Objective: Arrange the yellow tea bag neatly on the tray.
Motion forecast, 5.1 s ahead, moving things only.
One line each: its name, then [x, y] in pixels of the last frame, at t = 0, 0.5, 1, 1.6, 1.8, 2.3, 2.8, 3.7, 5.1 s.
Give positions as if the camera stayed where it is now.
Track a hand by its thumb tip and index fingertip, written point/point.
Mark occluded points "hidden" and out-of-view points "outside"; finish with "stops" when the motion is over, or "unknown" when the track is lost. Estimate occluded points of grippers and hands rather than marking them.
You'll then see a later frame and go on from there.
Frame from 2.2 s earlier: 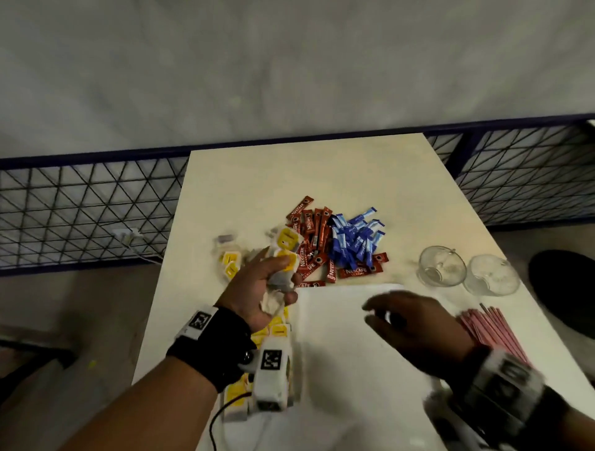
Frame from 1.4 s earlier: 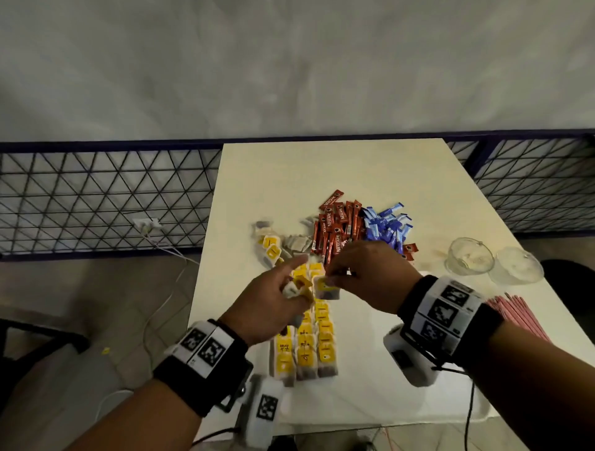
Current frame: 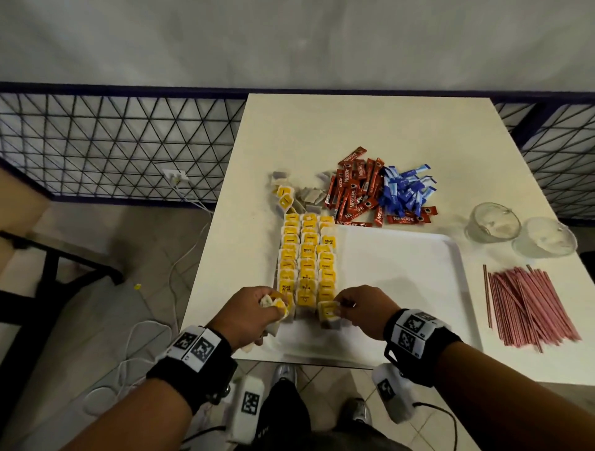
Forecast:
bunch of yellow tea bags: [275, 306] [283, 313] [297, 316] [288, 293] [284, 289] [253, 286] [253, 290] hidden [282, 287]
yellow tea bag: hidden hidden hidden [298, 286] [295, 284] [303, 296] [302, 308] hidden [305, 302]
left hand: [282, 308]/[287, 306] [291, 312]/[298, 305] [298, 317]/[310, 308] [312, 300]/[304, 290] [312, 294]/[301, 288] [266, 274]/[264, 281] [268, 285]/[262, 293] [281, 307]/[285, 293] [304, 298]/[306, 260]
right hand: [334, 308]/[340, 310] [329, 313]/[329, 306] [330, 317]/[320, 299] [304, 287]/[305, 286] [299, 293]/[302, 285] [303, 281]/[300, 279] [305, 295]/[299, 300] [305, 319]/[303, 308] [291, 281]/[287, 272]

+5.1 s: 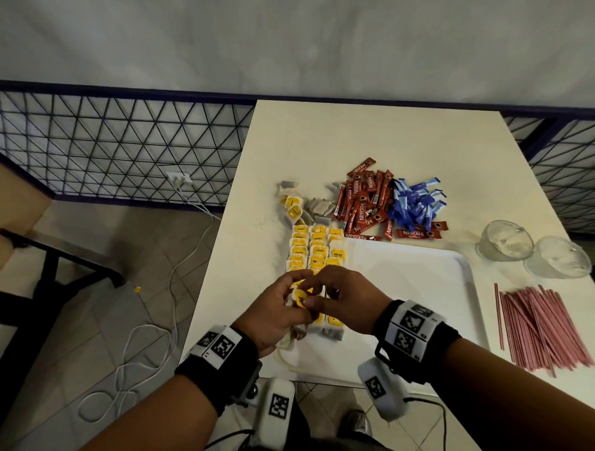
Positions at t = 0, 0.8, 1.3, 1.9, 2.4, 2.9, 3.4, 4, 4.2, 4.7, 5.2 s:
bunch of yellow tea bags: [292, 305] hidden hidden hidden [278, 315] [294, 330] hidden hidden hidden hidden [289, 317]
yellow tea bag: [300, 298] [291, 306] [291, 308] [292, 310] hidden hidden hidden hidden hidden hidden hidden
yellow tea bag: hidden hidden hidden hidden hidden hidden [310, 297] [315, 321] stops
left hand: [315, 316]/[317, 276] [296, 306]/[284, 325] [286, 314]/[276, 320] [294, 322]/[297, 304] [256, 259]/[292, 273] [306, 263]/[318, 275] [318, 301]/[319, 312] [304, 325]/[302, 323] [313, 333]/[306, 325] [317, 329]/[315, 315] [265, 260]/[299, 280]
right hand: [302, 299]/[298, 289] [307, 294]/[307, 296] [316, 326]/[315, 330] [316, 327]/[315, 331] [301, 281]/[295, 282] [308, 282]/[308, 284] [311, 284]/[309, 284] [333, 336]/[331, 332] [334, 336]/[331, 329] [335, 333]/[329, 323] [319, 297]/[315, 292]

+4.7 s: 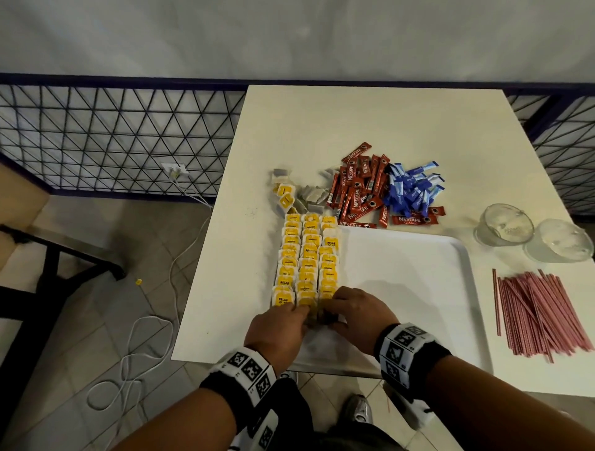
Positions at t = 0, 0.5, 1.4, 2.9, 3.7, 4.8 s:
yellow tea bag: hidden hidden [310, 271] [287, 314] [286, 315] hidden
left hand: [309, 319]/[309, 304] [253, 251]/[289, 270] [307, 275]/[305, 285] [278, 312]/[275, 318] [289, 311]/[283, 295] [328, 277]/[321, 273]
right hand: [328, 323]/[322, 313] [309, 287]/[305, 282] [312, 261]/[317, 264] [309, 318]/[308, 317] [304, 324]/[301, 311] [322, 267]/[328, 270]

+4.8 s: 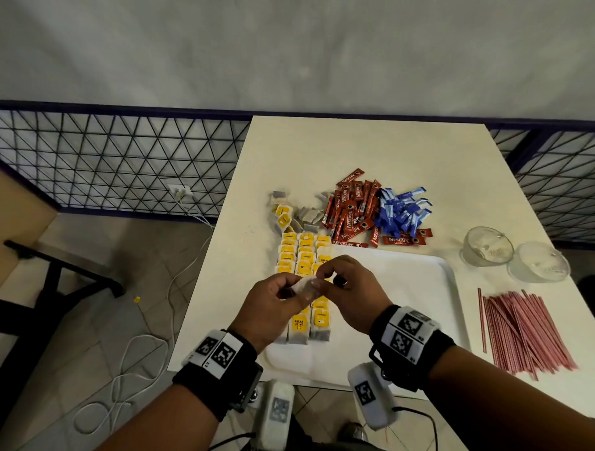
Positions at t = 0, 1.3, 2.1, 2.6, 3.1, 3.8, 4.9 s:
yellow tea bag: [306, 288] [321, 331] stops
left hand: [317, 288]/[312, 286] [322, 335]/[315, 335] [290, 348]/[301, 330] [293, 314]/[297, 303] unknown
right hand: [313, 280]/[318, 282] [326, 316]/[331, 323] [321, 346]/[315, 333] [320, 339]/[320, 327] unknown

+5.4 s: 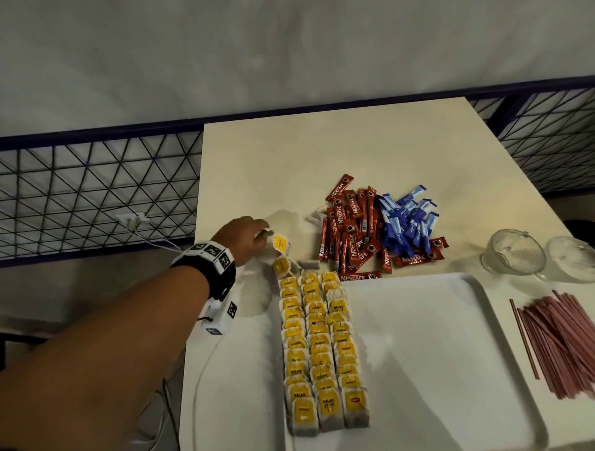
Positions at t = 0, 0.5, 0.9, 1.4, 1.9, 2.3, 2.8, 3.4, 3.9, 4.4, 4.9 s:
handful of loose tea bags: hidden hidden [331, 363] [296, 405] [290, 431] [297, 425] [309, 426] [296, 421] [308, 432] hidden hidden
yellow tea bag: hidden hidden [347, 347] [377, 411] [365, 431] [357, 419] [362, 440] stops
yellow tea bag: hidden hidden hidden hidden hidden hidden [340, 426] [347, 435] outside [340, 433] [341, 434]

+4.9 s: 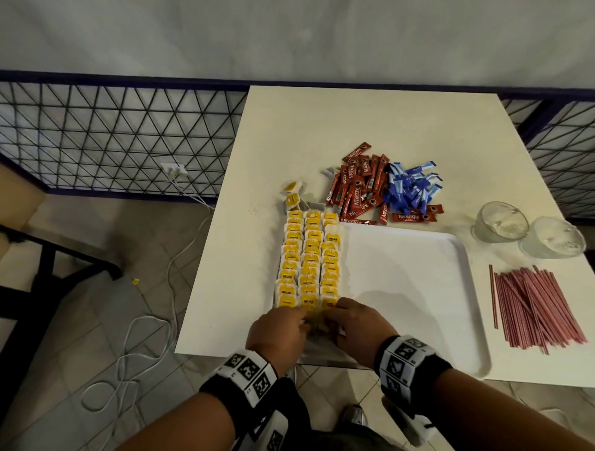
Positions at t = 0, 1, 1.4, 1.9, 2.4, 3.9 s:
yellow tea bag: hidden hidden [298, 289] [285, 321] [284, 317] hidden
left hand: [310, 321]/[312, 313] [295, 270]/[296, 284] [307, 297]/[308, 303] [286, 322]/[263, 336] [288, 324]/[287, 305] [280, 246]/[303, 276]
right hand: [330, 330]/[325, 325] [319, 284]/[315, 281] [298, 279]/[295, 277] [329, 334]/[324, 322] [330, 341]/[329, 334] [306, 287]/[294, 281]

